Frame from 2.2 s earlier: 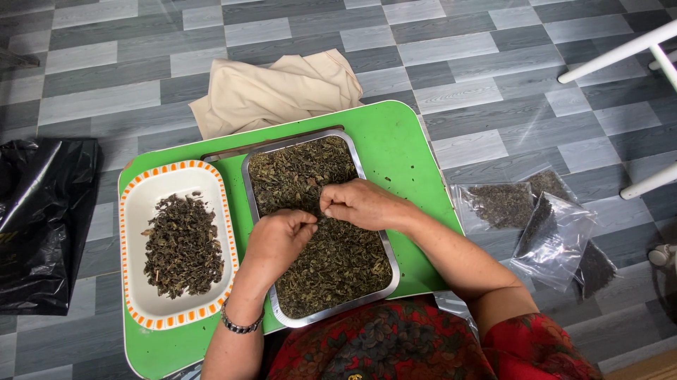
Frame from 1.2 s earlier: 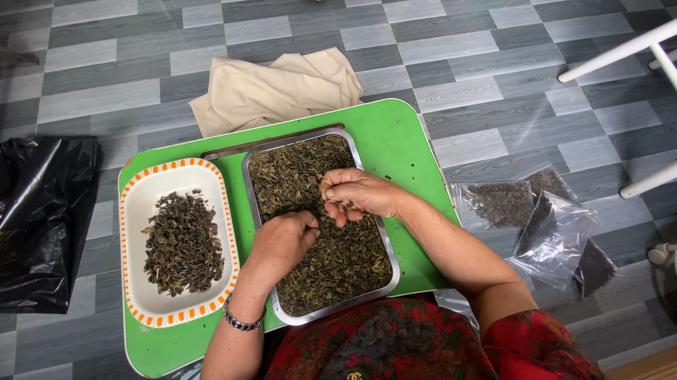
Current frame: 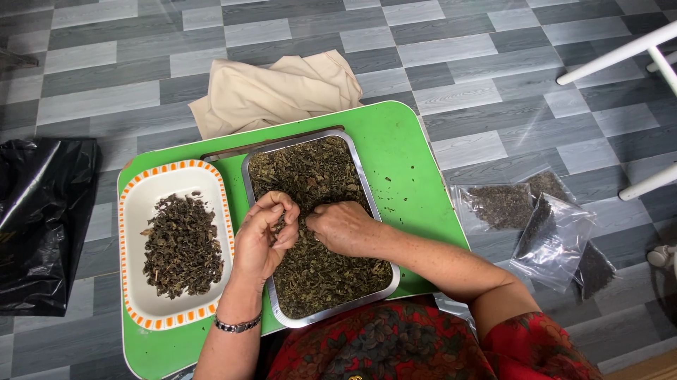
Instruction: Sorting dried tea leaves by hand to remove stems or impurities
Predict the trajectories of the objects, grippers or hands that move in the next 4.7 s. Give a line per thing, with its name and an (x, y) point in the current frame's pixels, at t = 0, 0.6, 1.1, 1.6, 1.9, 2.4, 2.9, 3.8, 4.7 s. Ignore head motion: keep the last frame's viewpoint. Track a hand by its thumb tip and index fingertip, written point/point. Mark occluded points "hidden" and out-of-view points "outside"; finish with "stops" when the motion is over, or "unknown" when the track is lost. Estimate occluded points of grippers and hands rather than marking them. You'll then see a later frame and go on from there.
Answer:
left hand: (281, 209)/(287, 205) (279, 198)/(288, 205) (315, 230)/(319, 228) (313, 240)/(315, 237) (313, 242)/(313, 242) (313, 234)/(318, 237) (285, 211)/(289, 206) (320, 223)/(326, 219) (347, 239)/(352, 241)
right hand: (319, 234)/(312, 231) (324, 201)/(320, 207) (332, 184)/(328, 201) (337, 199)/(338, 208) (348, 211)/(354, 221) (334, 232)/(329, 230) (333, 219)/(331, 223) (335, 201)/(334, 206) (338, 188)/(330, 191)

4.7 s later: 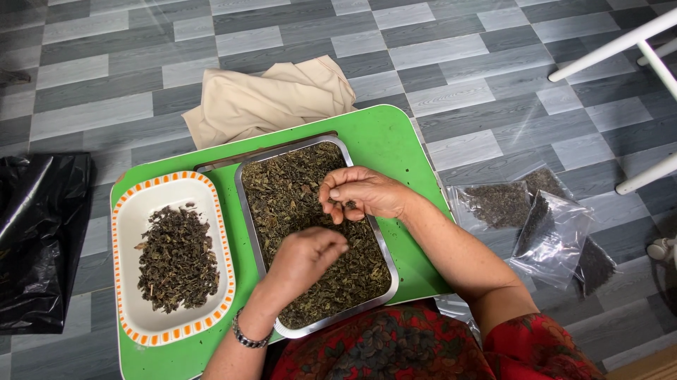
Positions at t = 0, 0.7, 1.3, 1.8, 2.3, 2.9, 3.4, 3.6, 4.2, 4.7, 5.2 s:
small handful of dried tea leaves: hidden (280, 242) (279, 244) (273, 236) (273, 235) (279, 227) (303, 233) (309, 229) (266, 234) (283, 241) (299, 247)
left hand: (341, 244)/(346, 246) (288, 222)/(294, 217) (286, 222)/(293, 218) (273, 211)/(284, 212) (272, 209)/(284, 211) (268, 202)/(285, 201) (279, 206)/(296, 203) (283, 210)/(302, 203) (230, 219)/(266, 199) (265, 217)/(305, 213) (260, 225)/(298, 213)
right hand: (330, 194)/(323, 197) (343, 256)/(343, 250) (329, 235)/(328, 236) (323, 251)/(320, 254) (319, 258)/(320, 258) (314, 208)/(310, 214) (318, 180)/(292, 195) (333, 209)/(281, 207) (346, 207)/(326, 193) (294, 254)/(291, 254) (315, 226)/(312, 229)

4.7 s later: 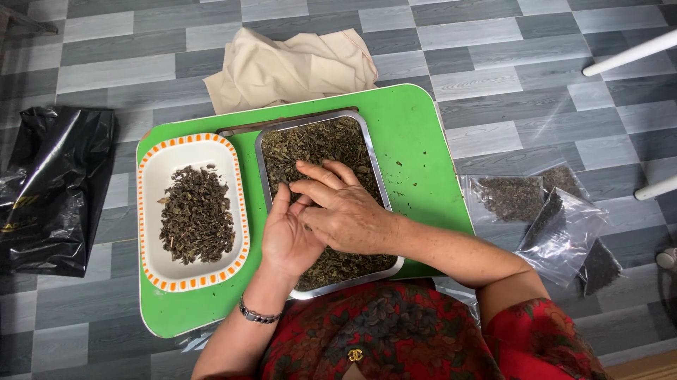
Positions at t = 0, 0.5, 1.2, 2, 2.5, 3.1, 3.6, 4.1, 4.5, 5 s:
small handful of dried tea leaves: (295, 207) (310, 215) hidden hidden hidden hidden hidden hidden hidden hidden
left hand: (279, 183)/(318, 182) (274, 190)/(311, 182) (175, 217)/(171, 185) (290, 140)/(273, 121) (130, 154)/(127, 140) (92, 268)/(142, 245) (109, 267)/(142, 246) (114, 260)/(144, 244) (114, 256)/(145, 241) (115, 254)/(145, 240)
right hand: (305, 219)/(303, 219) (328, 194)/(324, 197) (373, 174)/(376, 176) (369, 177)/(388, 182) (373, 180)/(391, 186) (378, 171)/(388, 180) (380, 169)/(391, 178) stops

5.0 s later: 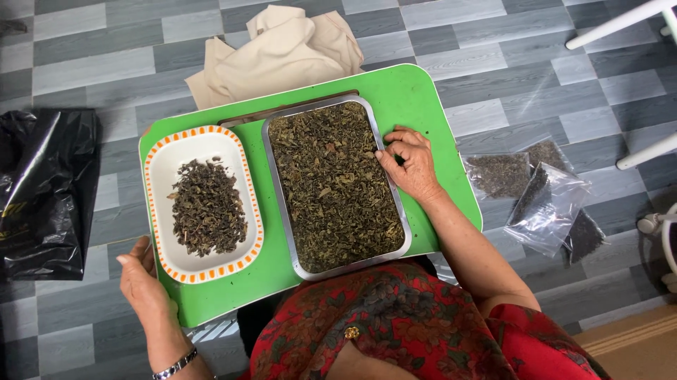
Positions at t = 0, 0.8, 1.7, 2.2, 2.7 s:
left hand: (119, 257)/(146, 241) (244, 225)/(239, 213) (330, 184)/(327, 168) (325, 183)/(338, 182) (321, 186)/(328, 178)
right hand: (376, 156)/(385, 160) (375, 140)/(388, 151) (346, 169)/(346, 168) (355, 166)/(356, 171) (344, 179)/(347, 174)

